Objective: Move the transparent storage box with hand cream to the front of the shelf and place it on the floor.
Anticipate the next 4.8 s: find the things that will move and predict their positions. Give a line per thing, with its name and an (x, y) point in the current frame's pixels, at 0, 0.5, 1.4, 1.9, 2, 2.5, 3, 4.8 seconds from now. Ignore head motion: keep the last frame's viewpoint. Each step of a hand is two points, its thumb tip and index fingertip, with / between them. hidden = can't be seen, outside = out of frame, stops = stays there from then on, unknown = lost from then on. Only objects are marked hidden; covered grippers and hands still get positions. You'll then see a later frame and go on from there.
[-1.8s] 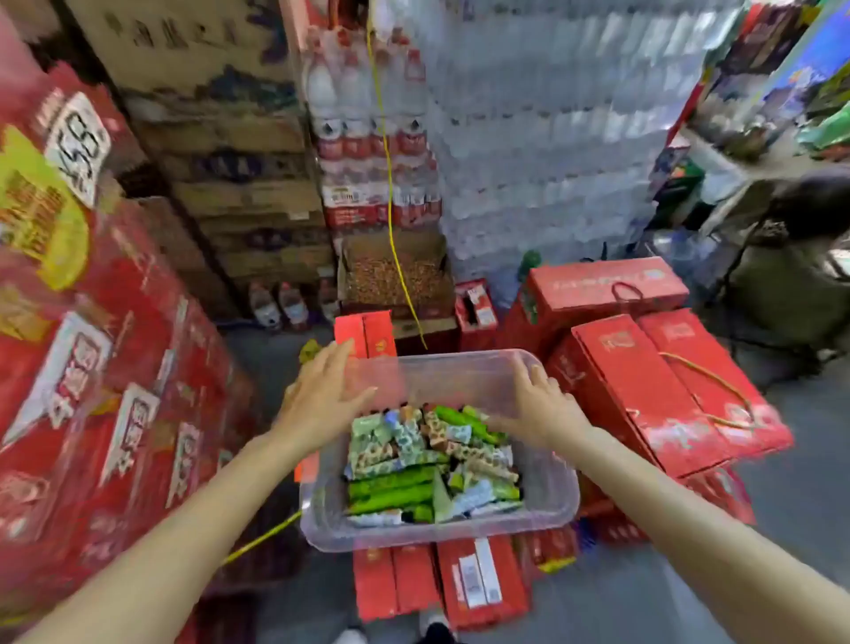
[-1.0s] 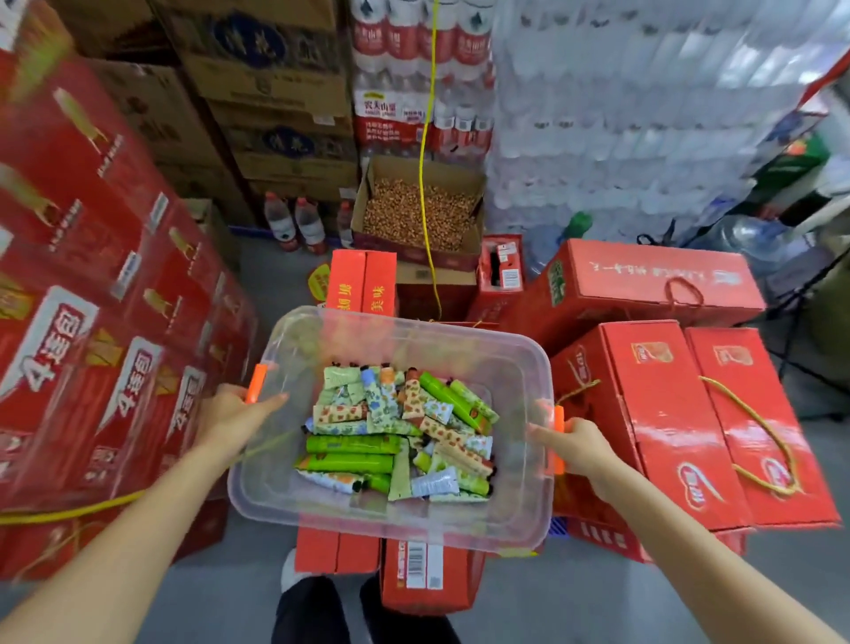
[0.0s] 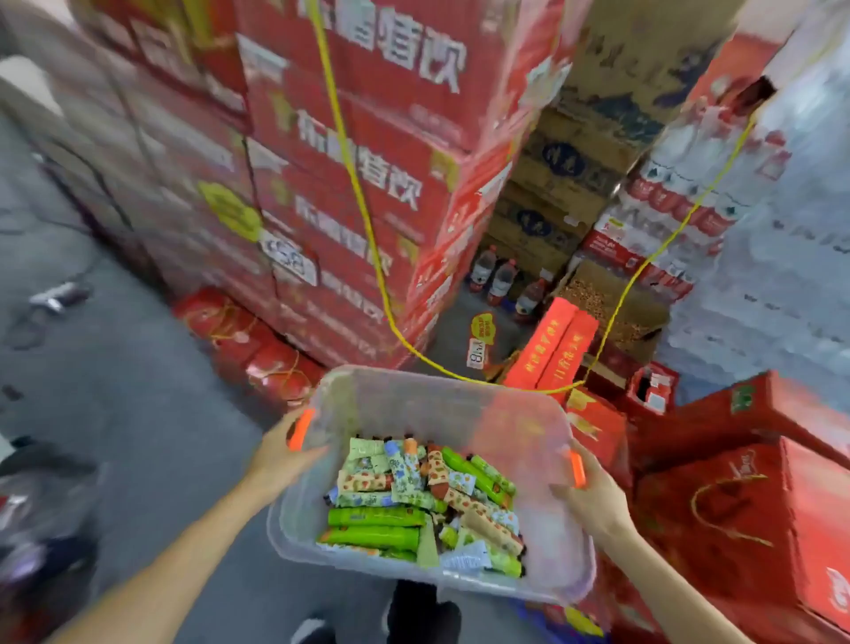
transparent storage box with orange handles: (433, 481) (54, 472) outside outside outside outside outside outside
light blue orange-print hand cream tube: (465, 559) hidden hidden hidden hidden hidden outside outside
left hand: (329, 450)/(313, 413) outside outside outside outside outside outside outside
right hand: (553, 494)/(563, 441) (217, 413)/(262, 355) (8, 108)/(27, 88) outside outside outside outside outside

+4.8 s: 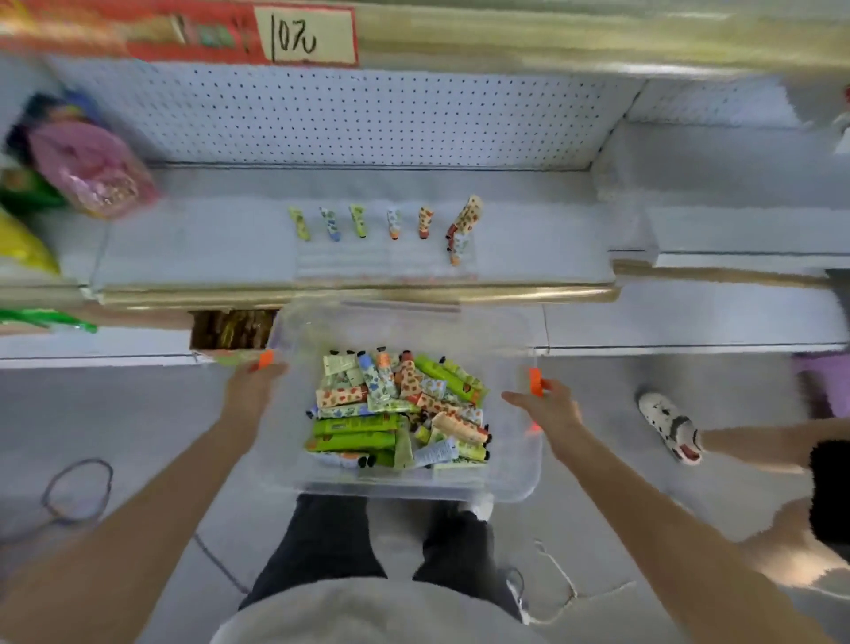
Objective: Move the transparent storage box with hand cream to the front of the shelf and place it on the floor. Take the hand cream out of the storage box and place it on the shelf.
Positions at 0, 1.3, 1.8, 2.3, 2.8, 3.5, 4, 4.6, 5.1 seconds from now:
transparent storage box with orange handles: (401, 400) (415, 384) (416, 386) (409, 393) (406, 398) (402, 390) stops
light blue orange-print hand cream tube: (433, 454) (432, 413) (434, 413) (427, 418) (421, 426) (416, 410) stops
left hand: (286, 364)/(281, 369) (351, 365)/(348, 367) (358, 368)/(356, 372) (356, 372)/(354, 376) (357, 383)/(360, 387) (364, 381)/(347, 377) stops
right hand: (504, 390)/(526, 388) (470, 378)/(481, 376) (463, 366)/(482, 368) (457, 370)/(476, 367) (454, 389)/(465, 385) (443, 378)/(459, 365) (423, 412)/(435, 396) (415, 418)/(428, 400) (423, 422)/(427, 409)

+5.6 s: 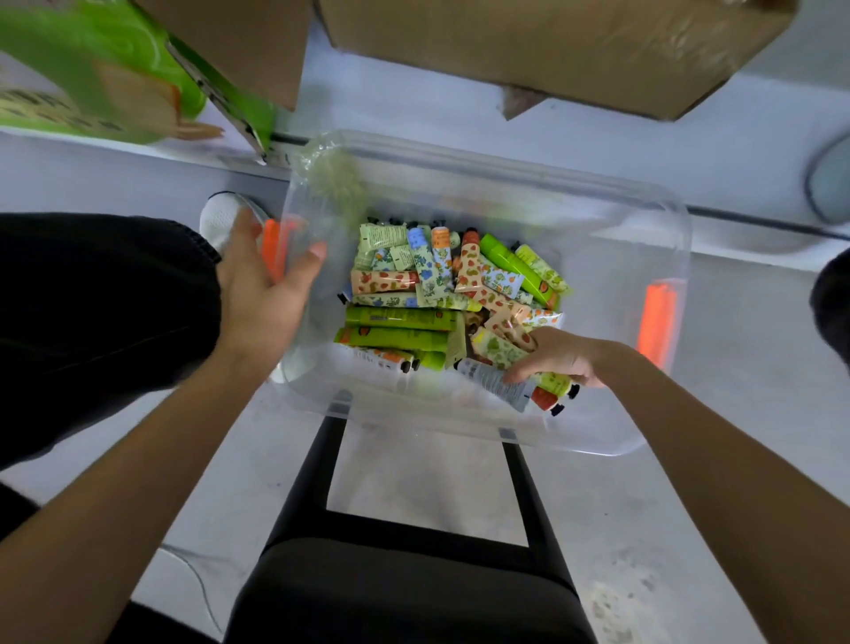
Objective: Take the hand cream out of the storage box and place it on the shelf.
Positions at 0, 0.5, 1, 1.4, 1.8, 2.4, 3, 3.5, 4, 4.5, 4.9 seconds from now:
strawberry-print hand cream tube: hidden (524, 298) (594, 142) outside outside hidden hidden hidden hidden hidden hidden
green apple-print hand cream tube: (521, 363) (526, 343) (568, 224) (590, 63) outside hidden hidden hidden hidden hidden hidden
strawberry-print hand cream tube: (521, 372) (510, 359) (512, 248) (488, 91) outside hidden hidden hidden hidden hidden hidden
light blue orange-print hand cream tube: (495, 382) (484, 342) (461, 190) (420, 178) outside hidden hidden hidden hidden hidden hidden
left hand: (320, 233)/(266, 203) (438, 291)/(438, 290) (422, 62)/(496, 92) (425, 18)/(511, 50) outside unknown
right hand: (500, 389)/(509, 369) (490, 375)/(487, 337) (503, 236)/(475, 188) outside/(476, 3) unknown

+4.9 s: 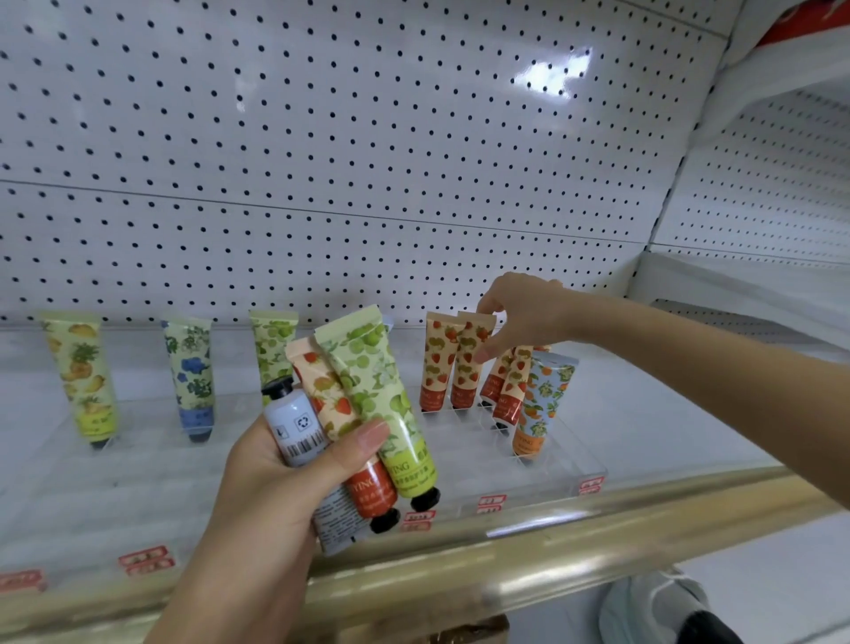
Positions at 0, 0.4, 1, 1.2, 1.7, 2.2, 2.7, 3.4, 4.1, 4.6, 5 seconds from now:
green apple-print hand cream tube: (381, 406) (396, 433) (416, 439) (358, 388) (322, 352) (325, 368) stops
strawberry-print hand cream tube: (343, 433) (356, 456) (261, 516) (133, 506) (36, 538) (84, 508) (134, 500) (394, 559) (490, 376) stops
light blue orange-print hand cream tube: (311, 463) (321, 490) (206, 579) (66, 591) outside (16, 592) (67, 579) (333, 603) (304, 532) (329, 519) (334, 522)
left hand: (409, 493)/(381, 399) (406, 469)/(395, 416) (316, 533)/(308, 460) (140, 517)/(176, 454) (44, 564)/(87, 475) (84, 522)/(128, 446) (136, 526)/(173, 449) (421, 586)/(420, 533) (297, 456)/(321, 437) (321, 457)/(359, 427) (340, 478)/(371, 423)
right hand: (468, 353)/(476, 330) (466, 288)/(445, 281) (393, 397)/(420, 386) (365, 358)/(386, 350) (306, 325)/(332, 296) (307, 342)/(340, 306) (309, 319)/(318, 291) (377, 512)/(406, 494) (482, 347)/(497, 328) (480, 348)/(493, 330) (478, 351)/(490, 332)

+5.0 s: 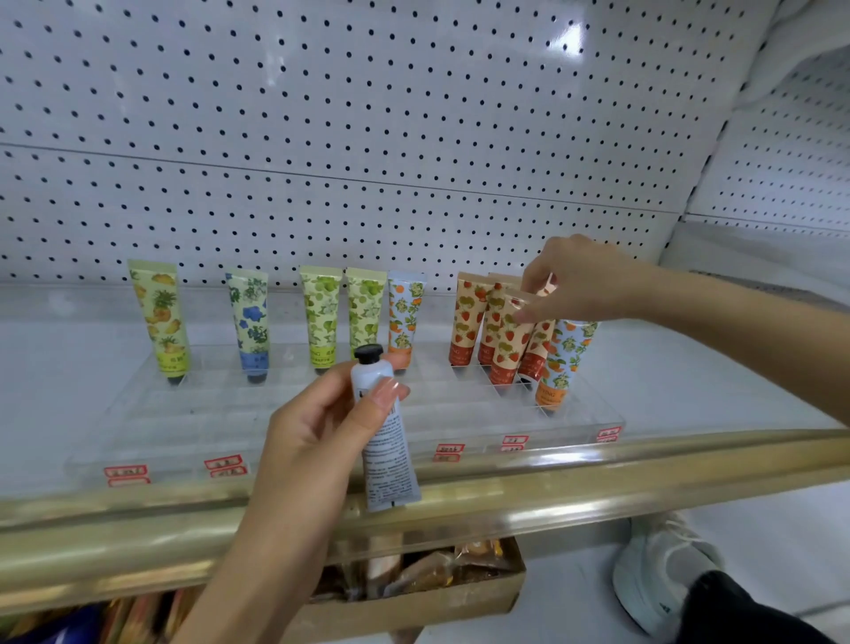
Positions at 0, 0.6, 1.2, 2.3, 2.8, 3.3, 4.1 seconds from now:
light blue orange-print hand cream tube: (384, 430) (407, 476) (272, 595) (451, 309) (437, 325) (437, 325) (467, 393)
left hand: (390, 392)/(413, 356) (369, 431)/(356, 401) (259, 589)/(244, 506) (437, 475)/(407, 432) (438, 473)/(407, 436) (436, 473)/(407, 439) outside/(406, 625)
right hand: (506, 308)/(518, 293) (484, 343)/(485, 343) (326, 570)/(332, 563) (443, 292)/(453, 261) (433, 309)/(441, 274) (430, 307)/(445, 283) outside/(470, 505)

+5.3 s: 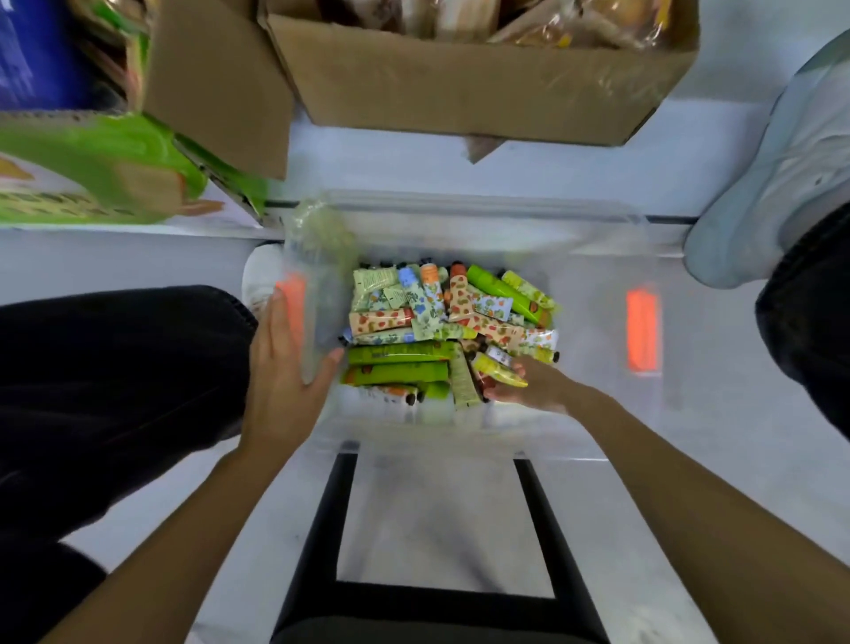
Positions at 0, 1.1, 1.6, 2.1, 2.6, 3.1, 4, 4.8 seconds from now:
bunch of green, yellow and blue hand cream tubes: (494, 370) (464, 367) (439, 348) (408, 372) (386, 373) (389, 373) (437, 304) hidden
left hand: (341, 341)/(279, 286) (326, 335)/(274, 283) (324, 338)/(276, 290) (321, 339)/(275, 290) (321, 337)/(273, 291) (321, 337)/(276, 288) (383, 242)/(430, 253) unknown
right hand: (484, 391)/(508, 358) (448, 387)/(466, 370) (440, 370)/(441, 335) (407, 386)/(419, 362) (379, 405)/(402, 385) (375, 402)/(402, 385) (414, 372)/(402, 320) unknown

